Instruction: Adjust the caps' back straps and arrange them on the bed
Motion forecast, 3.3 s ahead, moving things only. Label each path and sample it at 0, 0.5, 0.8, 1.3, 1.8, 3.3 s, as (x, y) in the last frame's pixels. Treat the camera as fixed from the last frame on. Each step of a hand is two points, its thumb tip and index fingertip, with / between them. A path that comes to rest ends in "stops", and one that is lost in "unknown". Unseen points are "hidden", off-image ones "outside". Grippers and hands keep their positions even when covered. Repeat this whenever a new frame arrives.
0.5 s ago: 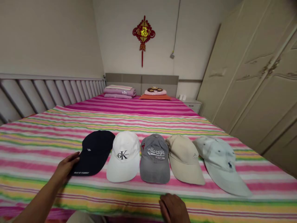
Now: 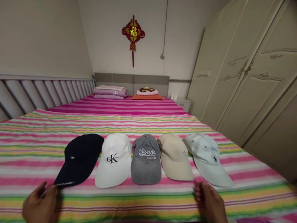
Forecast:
white CK cap: (114, 160) (114, 160) (114, 160) (114, 160) (115, 159) (120, 157)
right hand: (200, 181)/(199, 185) (210, 180)/(212, 179) (210, 182)/(213, 179) (187, 187)/(188, 183) (183, 179)/(186, 177) (158, 182)/(158, 183)

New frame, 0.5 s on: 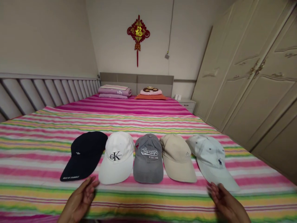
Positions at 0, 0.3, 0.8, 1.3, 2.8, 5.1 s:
white CK cap: (117, 157) (117, 157) (117, 157) (118, 157) (123, 155) (121, 157)
left hand: (92, 180)/(93, 178) (99, 176)/(100, 173) (100, 177)/(99, 176) (113, 179)/(109, 183) (108, 173)/(105, 183) (115, 200)/(102, 178)
right hand: (213, 183)/(216, 182) (214, 185)/(217, 182) (189, 189)/(190, 184) (185, 181)/(189, 179) (159, 181)/(160, 182) unknown

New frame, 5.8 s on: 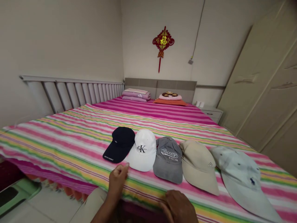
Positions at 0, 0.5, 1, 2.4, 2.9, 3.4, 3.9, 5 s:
black baseball cap: (119, 144) (117, 143) (162, 191) outside outside (105, 156) (109, 153) (109, 153)
white CK cap: (142, 150) (142, 150) (142, 150) (142, 150) (142, 150) (142, 150) (143, 149) outside
left hand: (126, 166)/(126, 171) (113, 163)/(111, 155) (129, 202)/(134, 196) (157, 203)/(166, 199) (159, 204)/(158, 202) (99, 121)/(105, 126) (132, 164)/(128, 162) (147, 202)/(161, 189)

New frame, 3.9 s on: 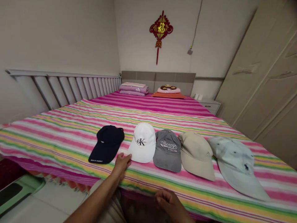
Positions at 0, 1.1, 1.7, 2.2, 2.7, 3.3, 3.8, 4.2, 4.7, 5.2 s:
white CK cap: (142, 142) (176, 206) (183, 220) (147, 198) (125, 151) (115, 127) (112, 135) stops
gray Always cap: (168, 150) (168, 150) (168, 150) (168, 150) (168, 150) (172, 156) (167, 192) (164, 203) (184, 218) outside
left hand: (132, 157)/(128, 156) (148, 191)/(161, 178) (170, 194)/(172, 196) (140, 147)/(139, 151) (128, 137)/(126, 128) (124, 132)/(121, 125) (157, 165)/(163, 163) (162, 192)/(165, 179) (169, 211)/(177, 198) (170, 193)/(173, 192)
right hand: (156, 197)/(158, 202) (193, 188)/(190, 179) (186, 187)/(190, 195) (188, 168)/(184, 164) (178, 166)/(177, 170) (186, 176)/(187, 174) outside/(169, 213) (181, 204)/(175, 209) (186, 188)/(182, 191) (195, 192)/(191, 197)

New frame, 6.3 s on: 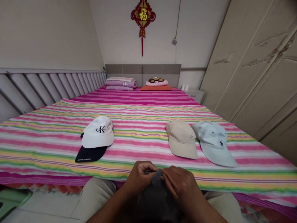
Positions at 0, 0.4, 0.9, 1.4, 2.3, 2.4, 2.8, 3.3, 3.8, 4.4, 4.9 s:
gray Always cap: (155, 198) (161, 198) (164, 199) (162, 198) (105, 122) (107, 123) (106, 127) (106, 127) (106, 127) (106, 127) hidden
beige baseball cap: (181, 139) (181, 139) (181, 139) (181, 139) (182, 138) (182, 138) (184, 137) (161, 183) (162, 192) (147, 179) (101, 121)
left hand: (162, 176)/(159, 175) (159, 173)/(159, 176) (159, 173)/(157, 175) (157, 170)/(155, 172) (100, 95)/(90, 90) (106, 104)/(98, 99) (133, 140)/(133, 138) (155, 172)/(163, 157) (160, 164)/(158, 162) (143, 142)/(140, 146) (95, 100)/(87, 98)
right hand: (166, 174)/(163, 181) (166, 167)/(162, 168) (172, 163)/(170, 169) (166, 168)/(165, 172) (189, 154)/(190, 154) (188, 154)/(190, 153) (186, 164)/(186, 160) (180, 166)/(177, 164) (168, 168)/(163, 166) (180, 152)/(178, 153) (216, 164)/(219, 164)

